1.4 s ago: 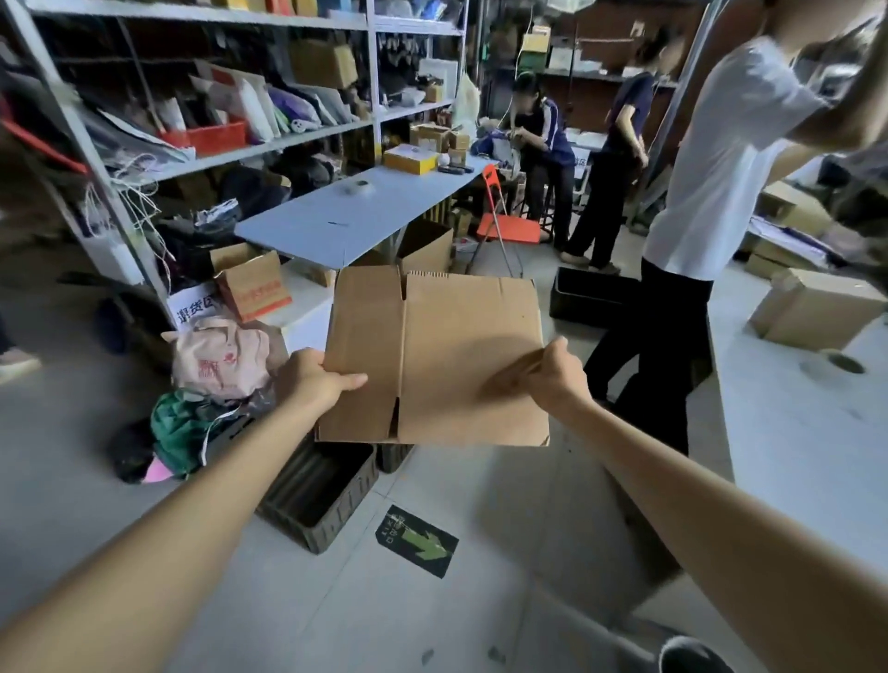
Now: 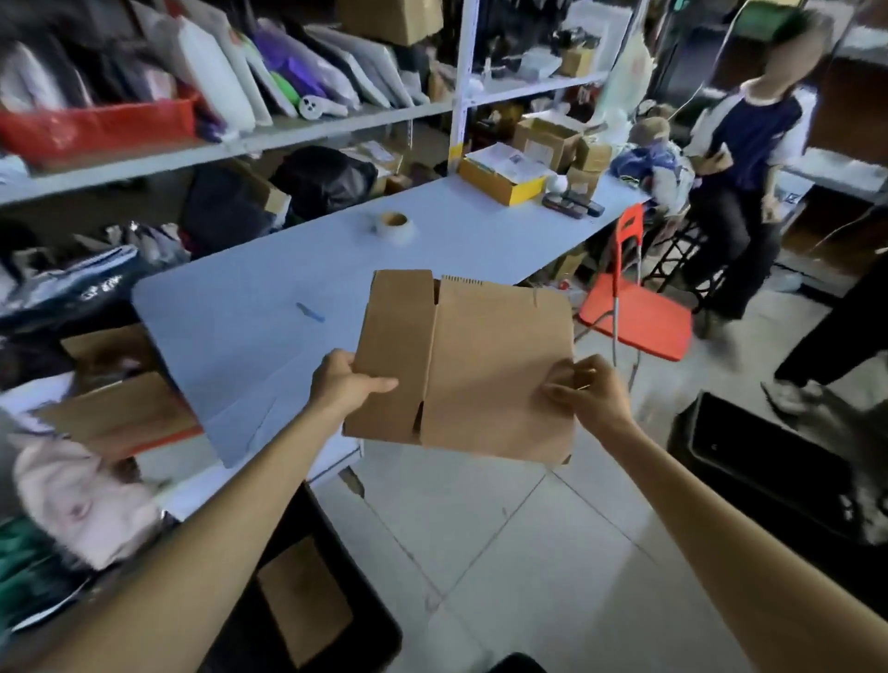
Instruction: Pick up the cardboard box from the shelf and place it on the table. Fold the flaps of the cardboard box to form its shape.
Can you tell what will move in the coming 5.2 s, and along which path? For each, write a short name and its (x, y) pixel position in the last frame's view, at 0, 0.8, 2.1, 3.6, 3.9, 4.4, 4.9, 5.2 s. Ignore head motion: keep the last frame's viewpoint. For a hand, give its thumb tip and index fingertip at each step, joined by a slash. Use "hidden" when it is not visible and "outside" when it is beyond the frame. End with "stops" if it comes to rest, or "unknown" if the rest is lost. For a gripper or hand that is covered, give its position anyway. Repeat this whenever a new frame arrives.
brown cardboard box: (465, 365) (420, 257) (389, 267) (371, 227) (375, 215) stops
left hand: (403, 385)/(375, 369) (404, 268)/(375, 289) (387, 267)/(345, 301) (364, 245)/(335, 236) (368, 235)/(326, 207) (364, 219)/(345, 215) (358, 224)/(347, 223) (359, 228)/(348, 218)
right hand: (543, 389)/(568, 374) (464, 248)/(470, 241) (418, 243)/(418, 246) (397, 218)/(385, 200) (402, 216)/(390, 183) (407, 200)/(398, 182) (409, 195)/(398, 179) (412, 198)/(398, 197)

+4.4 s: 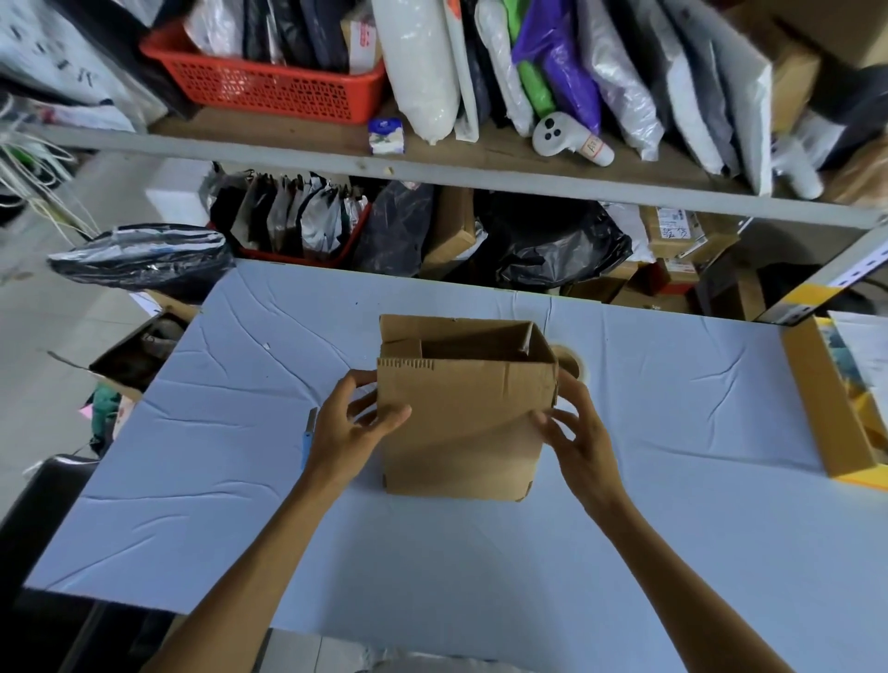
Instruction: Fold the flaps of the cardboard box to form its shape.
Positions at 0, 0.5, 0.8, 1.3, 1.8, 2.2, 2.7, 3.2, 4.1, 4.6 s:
brown cardboard box: (462, 408) (455, 416) (453, 418) (459, 426) (456, 422) (459, 423) (458, 413) stops
left hand: (409, 411)/(390, 380) (391, 413)/(386, 392) (387, 420)/(389, 389) (398, 407)/(388, 394) (394, 416)/(367, 342) (399, 408)/(397, 387) (404, 393)/(397, 384) (405, 390)/(397, 385) (408, 388)/(398, 382) (406, 384)/(399, 368)
right hand: (535, 412)/(548, 369) (535, 418)/(542, 372) (536, 426)/(527, 393) (536, 424)/(527, 407) (527, 441)/(544, 360) (527, 423)/(524, 384) (521, 395)/(522, 373) (522, 397)/(527, 375) (523, 403)/(527, 376) (523, 401)/(530, 369)

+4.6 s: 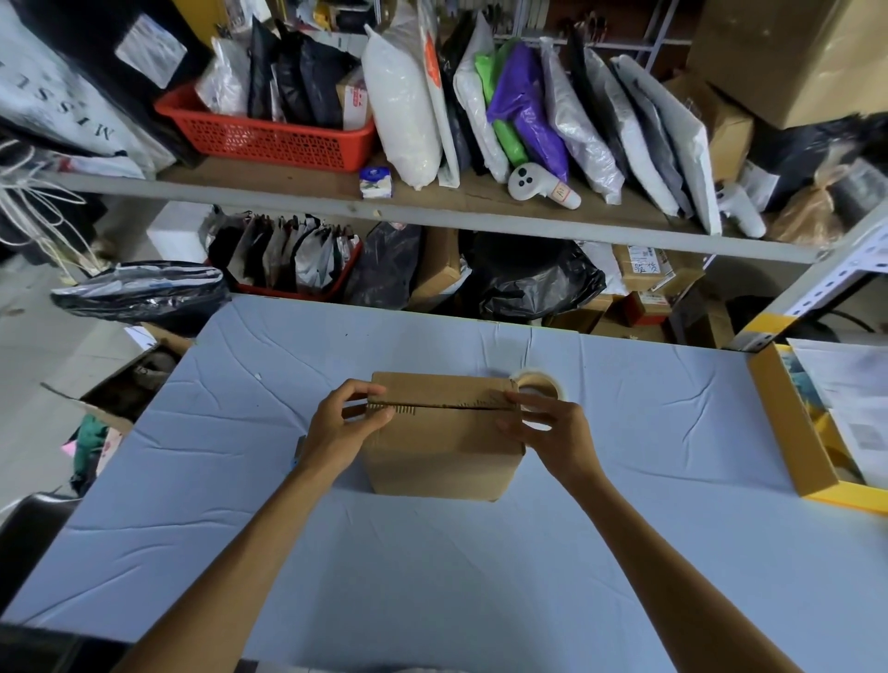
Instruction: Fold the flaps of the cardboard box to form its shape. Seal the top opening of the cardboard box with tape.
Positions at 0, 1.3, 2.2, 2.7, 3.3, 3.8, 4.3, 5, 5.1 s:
roll of clear packing tape: (536, 391) (534, 390) (555, 370) (567, 257) (538, 268) (530, 316) (523, 338) (510, 340) (508, 325)
left hand: (391, 407)/(384, 393) (388, 357)/(384, 344) (422, 318)/(420, 310) (544, 340)/(508, 287) (514, 327)/(497, 329) (508, 320)/(510, 312) (508, 325)/(502, 312) (506, 249)/(504, 257) (497, 241)/(497, 250)
right hand: (501, 422)/(506, 392) (526, 413)/(527, 392) (552, 385)/(562, 388) (563, 274)/(563, 256) (529, 283)/(535, 269) (519, 297)/(526, 304) (504, 311)/(519, 330) (497, 363)/(517, 294) (504, 357)/(516, 314)

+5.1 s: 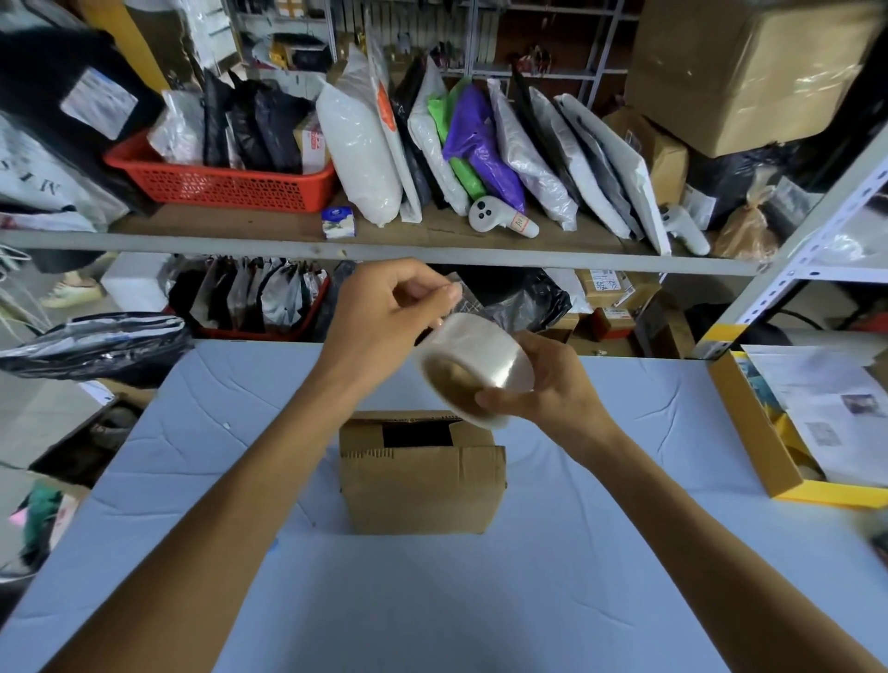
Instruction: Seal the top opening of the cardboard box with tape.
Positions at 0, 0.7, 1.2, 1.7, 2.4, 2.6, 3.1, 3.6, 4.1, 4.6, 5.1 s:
brown cardboard box: (422, 473) (422, 473) (422, 473) (422, 473) (422, 474) (422, 473) (422, 472) (422, 463) stops
roll of clear packing tape: (475, 368) (527, 379) (522, 409) (550, 425) (530, 452) (528, 451) (528, 447) (531, 454) (537, 453) (540, 451) (548, 455)
left hand: (457, 287)/(458, 295) (370, 327)/(374, 324) (337, 358)/(344, 361) (323, 402)/(330, 408) (347, 453)/(334, 450) (350, 455)/(335, 452) (350, 456)/(337, 451) (349, 442)/(337, 432) (353, 424)/(350, 419) (346, 407)/(350, 409) (345, 417)/(348, 426)
right hand: (473, 399)/(483, 352) (517, 407)/(522, 371) (517, 429)/(528, 394) (542, 436)/(532, 399) (488, 437)/(515, 429) (488, 440)/(513, 431) (480, 437)/(516, 402) (476, 449)/(479, 408) (484, 442)/(483, 419) (481, 436)/(483, 419) (484, 432)/(491, 417)

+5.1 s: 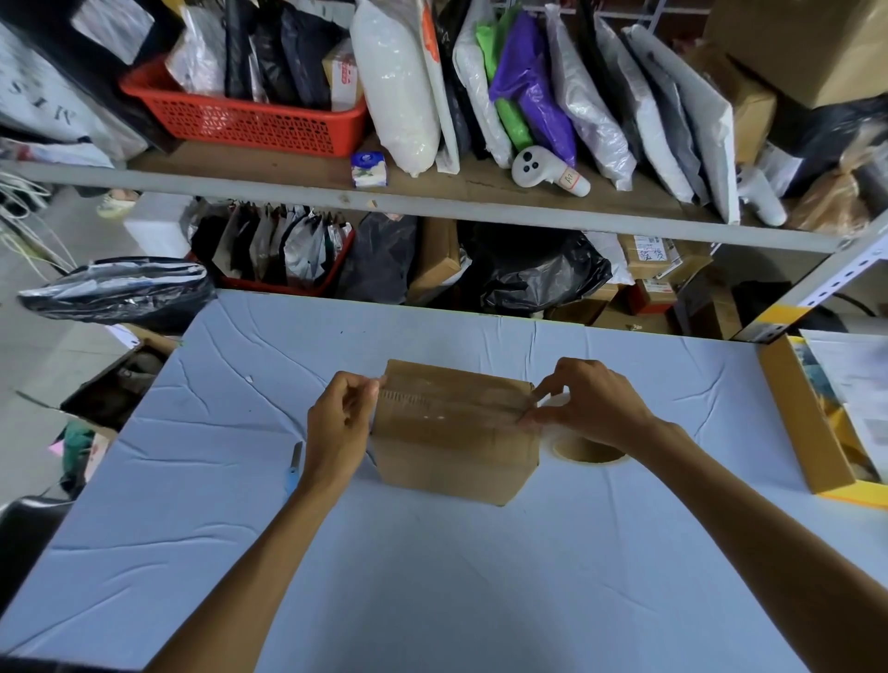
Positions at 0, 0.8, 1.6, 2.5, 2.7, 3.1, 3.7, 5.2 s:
brown cardboard box: (454, 430) (461, 433) (463, 431) (462, 430) (460, 431) (460, 431) (456, 430) (427, 427)
roll of clear packing tape: (588, 438) (593, 436) (586, 434) (585, 435) (584, 436) (583, 438) (577, 438) (559, 450)
left hand: (373, 383)/(375, 392) (382, 391)/(377, 399) (388, 388)/(381, 397) (385, 393)/(381, 384) (383, 396)/(374, 393) (388, 393)/(383, 400) (397, 384)/(388, 403) (462, 448)/(508, 404)
right hand: (520, 409)/(527, 392) (514, 405)/(548, 388) (517, 413)/(543, 396) (517, 409)/(540, 395) (516, 412)/(540, 395) (517, 412)/(539, 395) (521, 404)/(543, 396) (537, 435)/(545, 440)

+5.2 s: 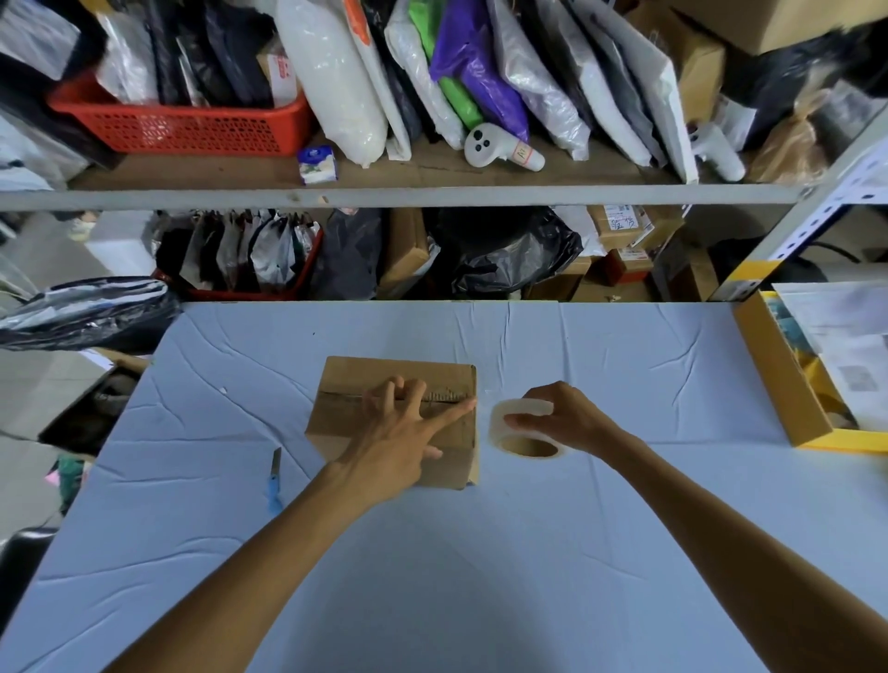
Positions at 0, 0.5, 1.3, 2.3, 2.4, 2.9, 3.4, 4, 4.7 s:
roll of clear packing tape: (529, 430) (531, 429) (525, 446) (525, 446) (527, 446) (530, 448) (531, 447) (530, 443) (546, 438)
blue utility knife: (275, 480) (275, 480) (275, 480) (275, 480) (275, 480) (278, 474) (281, 468) (322, 378) (477, 413)
left hand: (430, 438)/(470, 390) (418, 438)/(461, 384) (424, 439)/(468, 381) (442, 440)/(450, 382) (444, 427)/(440, 378) (277, 474)/(265, 458) (280, 482)/(256, 477) (322, 376)/(322, 391) (473, 405)/(463, 417)
right hand: (506, 418)/(515, 421) (500, 424)/(495, 396) (497, 427)/(491, 419) (495, 425)/(492, 412) (495, 426)/(492, 413) (501, 429)/(496, 417) (494, 431)/(496, 415) (493, 429)/(492, 412) (513, 423)/(522, 414)

